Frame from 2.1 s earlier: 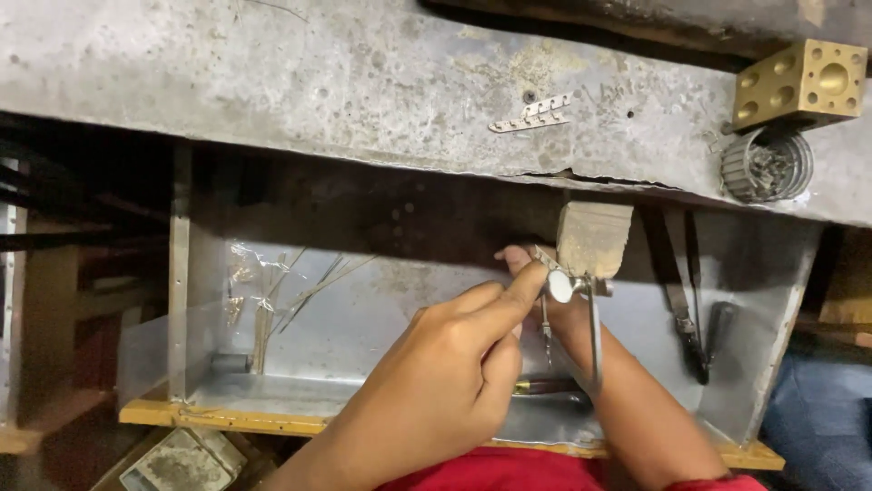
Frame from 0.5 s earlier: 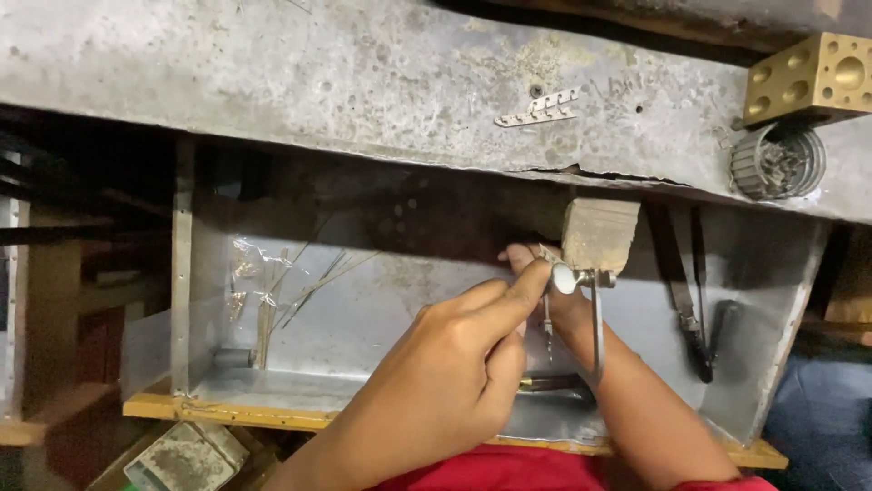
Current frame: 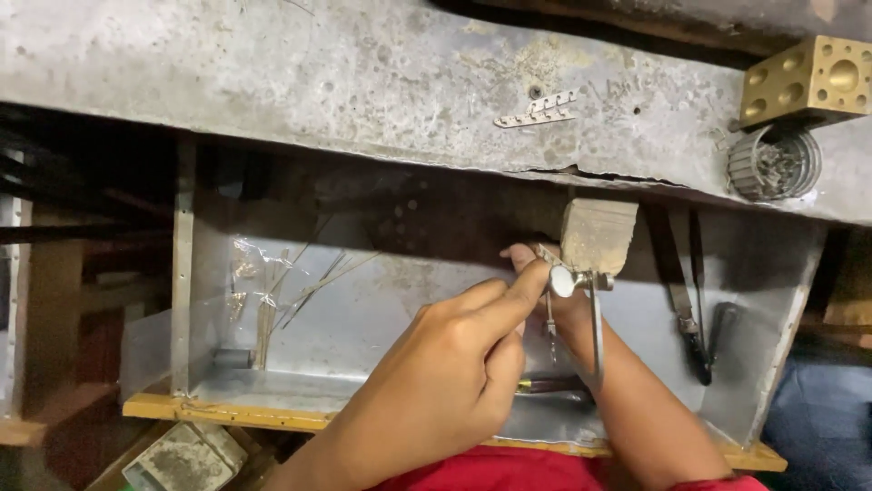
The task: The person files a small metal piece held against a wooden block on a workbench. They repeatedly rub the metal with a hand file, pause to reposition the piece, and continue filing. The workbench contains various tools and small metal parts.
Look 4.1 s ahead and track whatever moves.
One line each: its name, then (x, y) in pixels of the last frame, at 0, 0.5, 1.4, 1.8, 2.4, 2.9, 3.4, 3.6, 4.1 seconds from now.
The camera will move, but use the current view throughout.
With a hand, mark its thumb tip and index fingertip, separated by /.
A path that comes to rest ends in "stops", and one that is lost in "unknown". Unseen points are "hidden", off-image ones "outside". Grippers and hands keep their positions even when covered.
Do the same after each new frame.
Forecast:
jeweler's saw: (595, 325) (620, 342) (634, 344) (646, 344) (613, 307) (604, 309) (619, 311) (611, 319) (628, 325)
right hand: (514, 251)/(504, 258) (521, 246)/(510, 247) (520, 248)/(510, 250) (522, 245)/(509, 248) (518, 251)/(507, 265) (532, 262)/(515, 269) (533, 249)/(520, 268) (552, 262)/(536, 278) (517, 246)/(509, 264)

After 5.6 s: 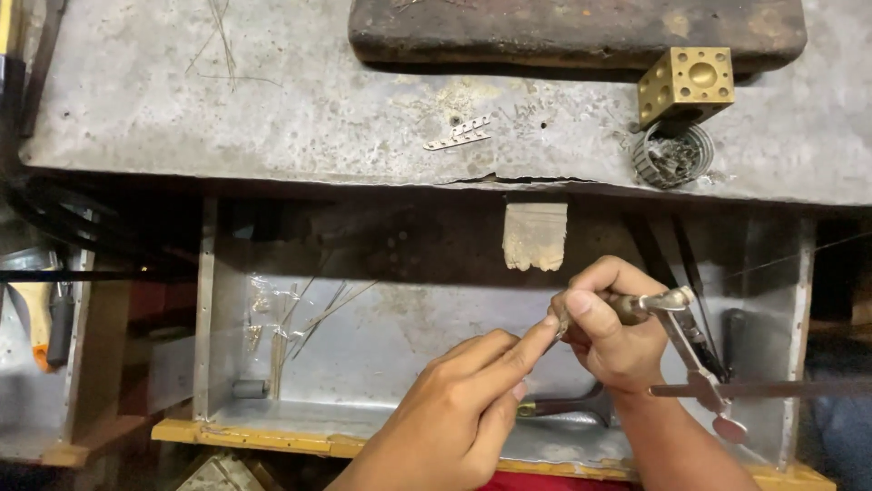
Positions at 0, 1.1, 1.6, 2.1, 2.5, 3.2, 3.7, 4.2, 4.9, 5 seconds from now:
jeweler's saw: (688, 357) (615, 337) (606, 329) (613, 353) (620, 385) (610, 380) (609, 368) (608, 348) (633, 339) (636, 340)
small silver metal piece: (560, 321) (505, 274) (498, 264) (495, 263) (496, 264) (487, 265) (487, 265) (492, 270) stops
red-handled pliers: hidden (452, 355) hidden hidden hidden hidden hidden hidden (466, 333) (466, 335)
left hand: (512, 388)/(557, 325) (475, 342)/(501, 272) (463, 333)/(498, 270) (455, 328)/(496, 267) (453, 330)/(495, 267) (443, 333)/(494, 270) (444, 333)/(495, 273) (453, 336)/(493, 272) (471, 333)/(503, 272) (468, 336)/(504, 272)
right hand: (574, 292)/(577, 310) (518, 285)/(530, 307) (491, 279)/(497, 298) (486, 275)/(490, 295) (491, 271)/(493, 287) (488, 270)/(487, 285) (490, 266)/(487, 283) (493, 265)/(485, 279) (500, 257)/(493, 278) (501, 258)/(492, 279)

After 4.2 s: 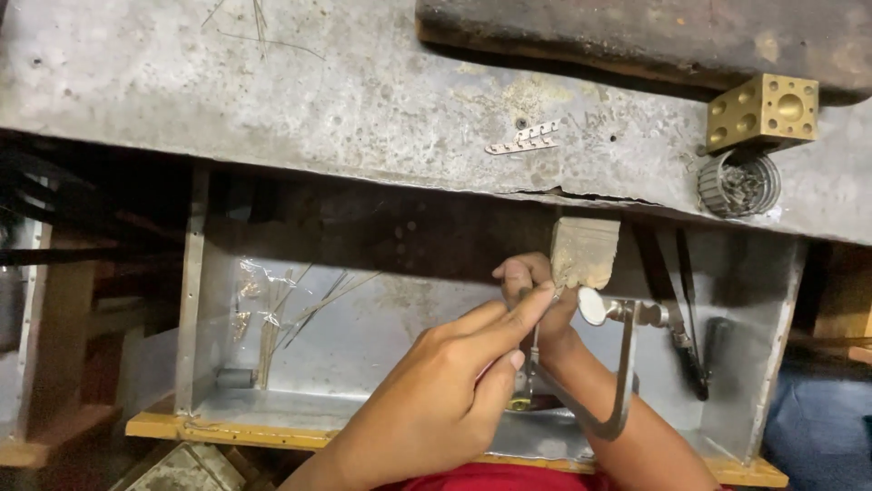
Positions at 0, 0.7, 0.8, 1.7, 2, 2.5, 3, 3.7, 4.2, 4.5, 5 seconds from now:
jeweler's saw: (627, 357) (659, 354) (660, 354) (613, 343) (617, 343) (616, 343) (665, 383) (624, 357) (634, 367) (627, 364) (597, 339)
small silver metal piece: (556, 289) (556, 289) (556, 289) (535, 291) (538, 290) (535, 291) (561, 286) (562, 285) (570, 289) (570, 290) (562, 286)
red-handled pliers: hidden (523, 354) (522, 356) hidden hidden hidden hidden hidden hidden hidden (509, 369)
left hand: (510, 358)/(555, 291) (530, 356)/(563, 291) (527, 359)/(564, 291) (525, 356)/(563, 293) (524, 357)/(563, 293) (521, 358)/(561, 294) (521, 359)/(564, 290) (523, 358)/(564, 294) (521, 357)/(566, 297) (521, 358)/(566, 295) (534, 361)/(568, 295)

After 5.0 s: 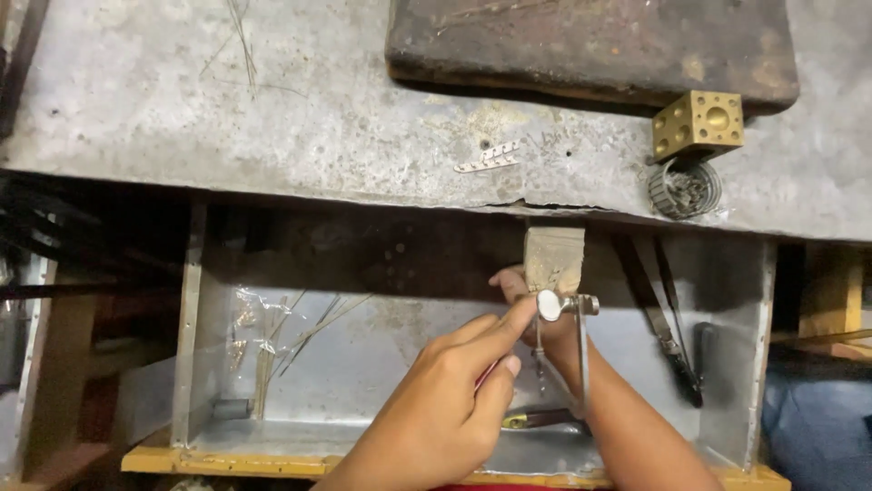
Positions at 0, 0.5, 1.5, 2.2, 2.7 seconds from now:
jeweler's saw: (583, 349) (613, 351) (600, 347) (602, 349) (610, 347)
small silver metal piece: (533, 291) (579, 298) (603, 285) (599, 280) (598, 280)
red-handled pliers: (489, 371) (539, 356) (540, 349) (551, 332) (541, 351)
left hand: (511, 361)/(540, 299) (549, 364)/(568, 297) (552, 356)/(565, 288) (552, 350)/(567, 290) (548, 360)/(563, 293)
right hand: (505, 275)/(494, 285) (566, 280)/(524, 283) (575, 286)/(517, 280) (560, 280)/(560, 290) (561, 279)/(517, 279)

